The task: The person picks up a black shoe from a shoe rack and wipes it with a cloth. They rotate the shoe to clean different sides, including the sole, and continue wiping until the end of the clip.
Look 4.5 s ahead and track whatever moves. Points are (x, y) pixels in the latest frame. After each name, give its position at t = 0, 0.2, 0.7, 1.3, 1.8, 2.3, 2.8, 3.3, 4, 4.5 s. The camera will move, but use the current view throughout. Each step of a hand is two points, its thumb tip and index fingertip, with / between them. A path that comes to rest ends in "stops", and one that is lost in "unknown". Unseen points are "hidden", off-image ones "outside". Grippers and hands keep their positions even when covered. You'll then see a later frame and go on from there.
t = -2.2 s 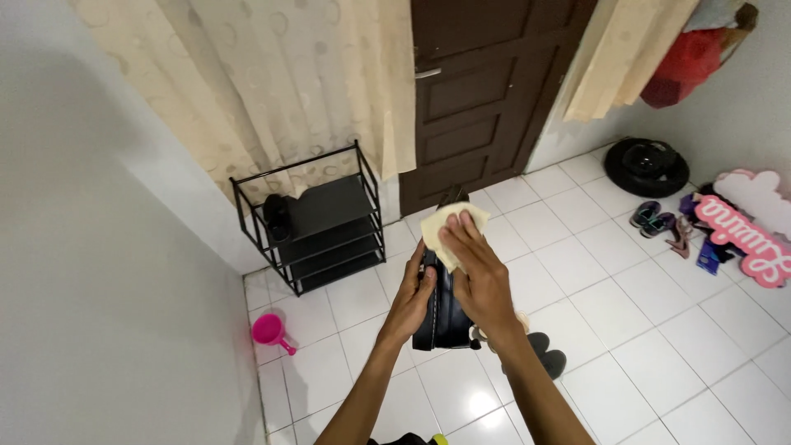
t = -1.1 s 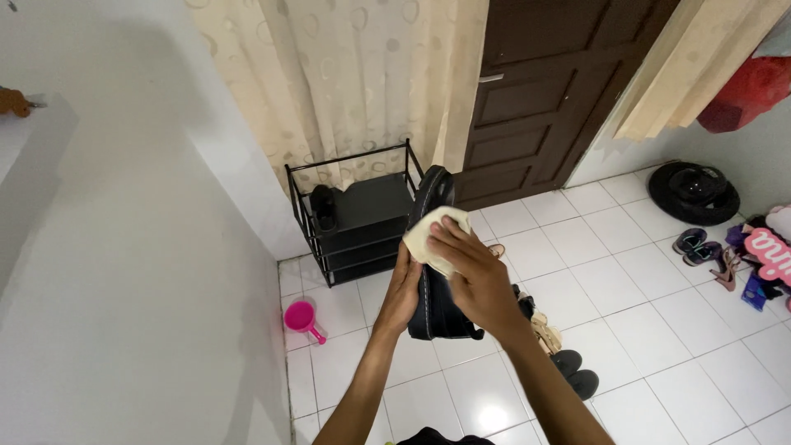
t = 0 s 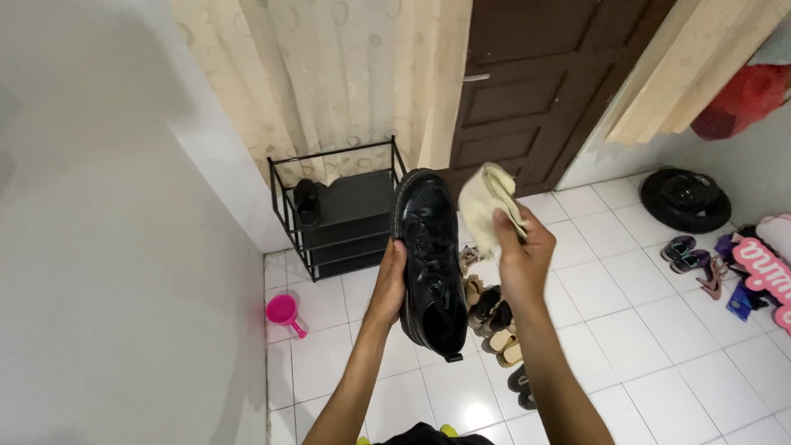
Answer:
black leather lace-up shoe: (430, 262) (441, 267) (427, 260) (412, 264) (412, 269) (407, 268) (415, 272) (411, 264) (417, 267) (401, 259)
pale yellow cloth: (489, 208) (435, 205) (429, 208) (434, 242) (424, 244) (443, 286) (431, 243) (469, 233) (436, 240) (430, 276)
left hand: (402, 238)/(401, 222) (419, 246)/(414, 228) (407, 239)/(418, 230) (385, 243)/(391, 233) (382, 245)/(396, 241) (374, 248)/(389, 245) (410, 250)/(382, 243) (391, 244)/(382, 232) (425, 255)/(405, 244) (417, 261)/(385, 236)
right hand: (500, 218)/(497, 199) (446, 229)/(423, 211) (442, 240)/(418, 210) (447, 248)/(430, 233) (435, 265)/(415, 243) (467, 297)/(446, 286) (437, 267)/(423, 236) (480, 244)/(474, 222) (442, 257)/(435, 230) (445, 292)/(427, 269)

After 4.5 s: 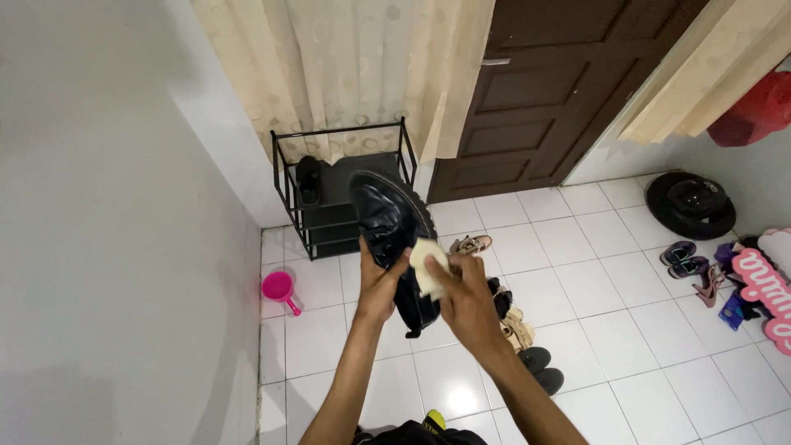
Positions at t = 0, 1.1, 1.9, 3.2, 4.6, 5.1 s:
black leather lace-up shoe: (399, 247) (385, 222) (384, 221) (420, 240) (389, 237) (390, 235)
pale yellow cloth: (428, 266) (415, 255) (421, 278) (456, 208) (465, 269) (459, 266)
left hand: (415, 250)/(384, 222) (404, 226)/(359, 212) (388, 222)/(347, 209) (405, 227)/(383, 215) (368, 212)/(356, 217) (378, 214)/(358, 222)
right hand: (442, 283)/(425, 259) (426, 274)/(409, 254) (437, 291)/(415, 280) (461, 233)/(451, 203) (476, 287)/(462, 257) (457, 268)/(454, 249)

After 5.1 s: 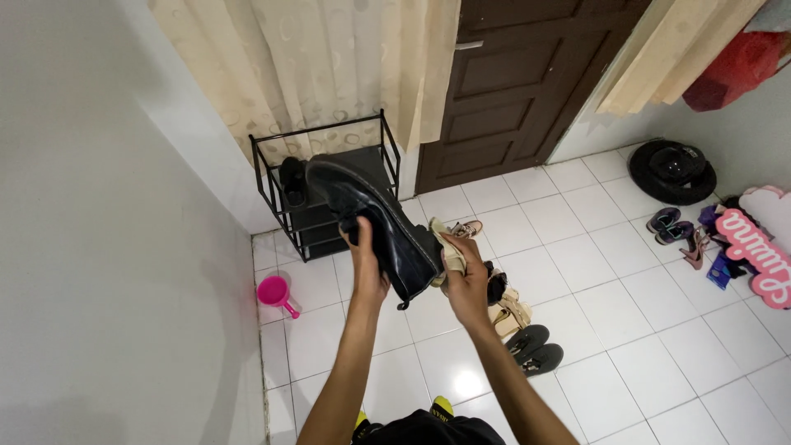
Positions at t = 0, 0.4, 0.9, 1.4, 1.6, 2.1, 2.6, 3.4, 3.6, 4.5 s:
black leather lace-up shoe: (374, 226) (371, 226) (358, 215) (360, 223) (357, 227) (365, 231) (363, 229) (359, 226) (368, 222) (407, 238)
pale yellow cloth: (446, 251) (441, 247) (433, 257) (436, 256) (460, 249) (436, 254) (418, 262) (435, 268) (418, 281) (446, 269)
left hand: (359, 206)/(343, 216) (422, 230)/(382, 222) (403, 212)/(362, 211) (398, 215)/(360, 218) (383, 214)/(347, 221) (397, 216)/(365, 223) (392, 217)/(354, 227) (397, 206)/(347, 224) (409, 204)/(348, 227) (423, 248)/(387, 212)
right hand: (444, 253)/(440, 234) (442, 257)/(438, 232) (441, 271)/(428, 247) (441, 270)/(432, 245) (468, 262)/(463, 232) (444, 264)/(434, 243) (424, 280)/(411, 254) (443, 281)/(435, 268) (425, 289)/(411, 272) (451, 278)/(436, 262)

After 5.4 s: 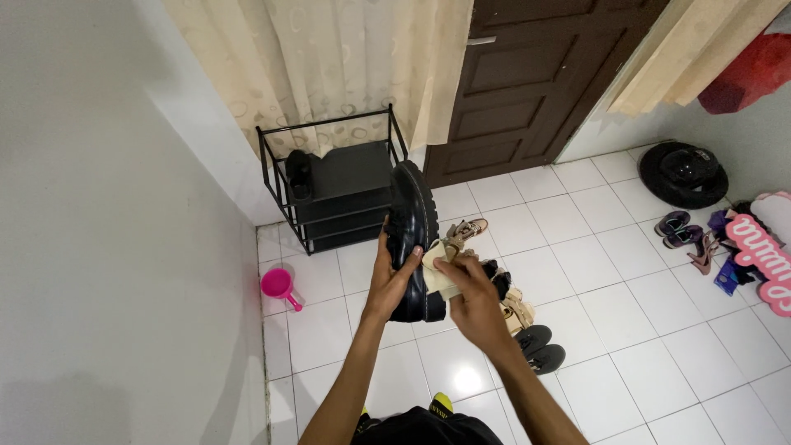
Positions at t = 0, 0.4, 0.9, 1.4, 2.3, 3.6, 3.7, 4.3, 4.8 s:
black leather lace-up shoe: (414, 242) (418, 247) (407, 241) (408, 246) (407, 245) (413, 257) (415, 256) (421, 270) (416, 273)
pale yellow cloth: (440, 267) (434, 215) (449, 260) (422, 227) (433, 267) (419, 245) (420, 244) (437, 239) (433, 247)
left hand: (423, 244)/(397, 219) (430, 253)/(397, 220) (417, 254)/(394, 227) (421, 253)/(404, 233) (416, 255)/(393, 230) (419, 259)/(400, 242) (418, 258)/(401, 239) (383, 241)/(399, 254) (423, 280)/(415, 257)
right hand: (458, 289)/(434, 262) (449, 235)/(435, 207) (462, 245)/(452, 246) (442, 244)/(423, 221) (455, 291)/(426, 263) (434, 272)/(435, 226) (458, 274)/(443, 231) (482, 210)/(480, 206) (467, 209)/(472, 202)

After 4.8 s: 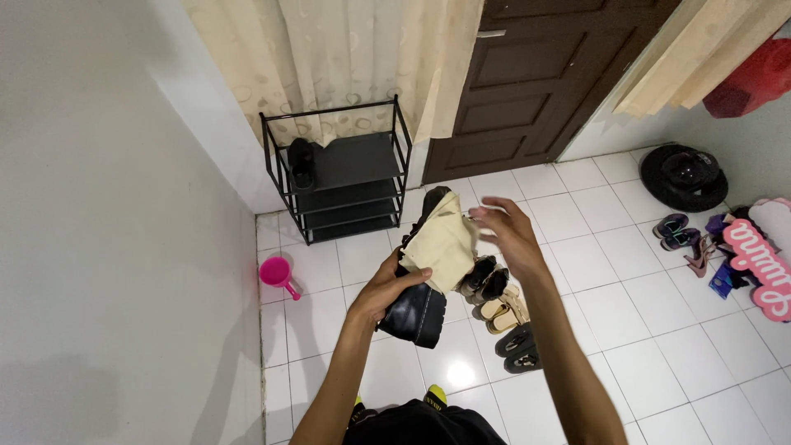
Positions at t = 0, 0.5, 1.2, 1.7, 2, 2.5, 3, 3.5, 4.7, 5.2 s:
black leather lace-up shoe: (423, 268) (421, 269) (422, 252) (420, 252) (418, 250) (419, 251) (413, 255) (412, 259) (418, 254) (426, 258)
pale yellow cloth: (441, 244) (444, 243) (433, 219) (431, 218) (433, 220) (438, 219) (433, 239) (444, 240) (447, 256) (430, 188)
left hand: (431, 276)/(422, 252) (421, 274)/(408, 252) (428, 263)/(393, 233) (434, 250)/(398, 225) (432, 254)/(398, 226) (424, 254)/(397, 229) (420, 260)/(401, 234) (416, 256)/(396, 238) (417, 264)/(401, 231) (430, 275)/(406, 230)
right hand: (478, 207)/(482, 199) (474, 202)/(476, 195) (428, 256)/(432, 231) (429, 249)/(431, 238) (436, 241)/(432, 239) (429, 254)/(429, 256) (463, 226)/(464, 207) (463, 223)/(462, 211) (456, 245)/(462, 246) (441, 203)/(430, 172)

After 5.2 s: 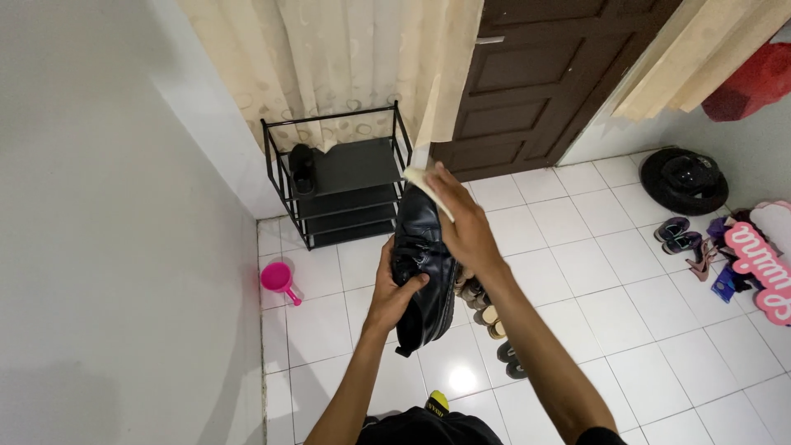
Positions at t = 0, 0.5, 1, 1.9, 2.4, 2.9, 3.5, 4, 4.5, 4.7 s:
black leather lace-up shoe: (424, 262) (407, 248) (418, 250) (420, 253) (417, 248) (409, 239) (421, 246) (424, 252) (416, 242) (419, 243)
pale yellow cloth: (428, 192) (431, 268) (431, 201) (427, 232) (434, 224) (470, 236) (450, 232) (474, 200) (422, 226) (452, 227)
left hand: (428, 279)/(404, 234) (407, 256)/(385, 221) (422, 263)/(396, 219) (420, 266)/(389, 218) (425, 263)/(396, 215) (413, 253)/(384, 212) (406, 246)/(396, 221) (407, 252)/(398, 230) (406, 239)/(394, 213) (404, 239)/(390, 212)
right hand: (439, 206)/(428, 176) (437, 294)/(423, 269) (433, 233)/(423, 201) (433, 260)/(416, 238) (438, 250)/(424, 227) (486, 249)/(476, 230) (448, 258)/(442, 229) (480, 203)/(480, 183) (424, 254)/(409, 234) (462, 233)/(455, 212)

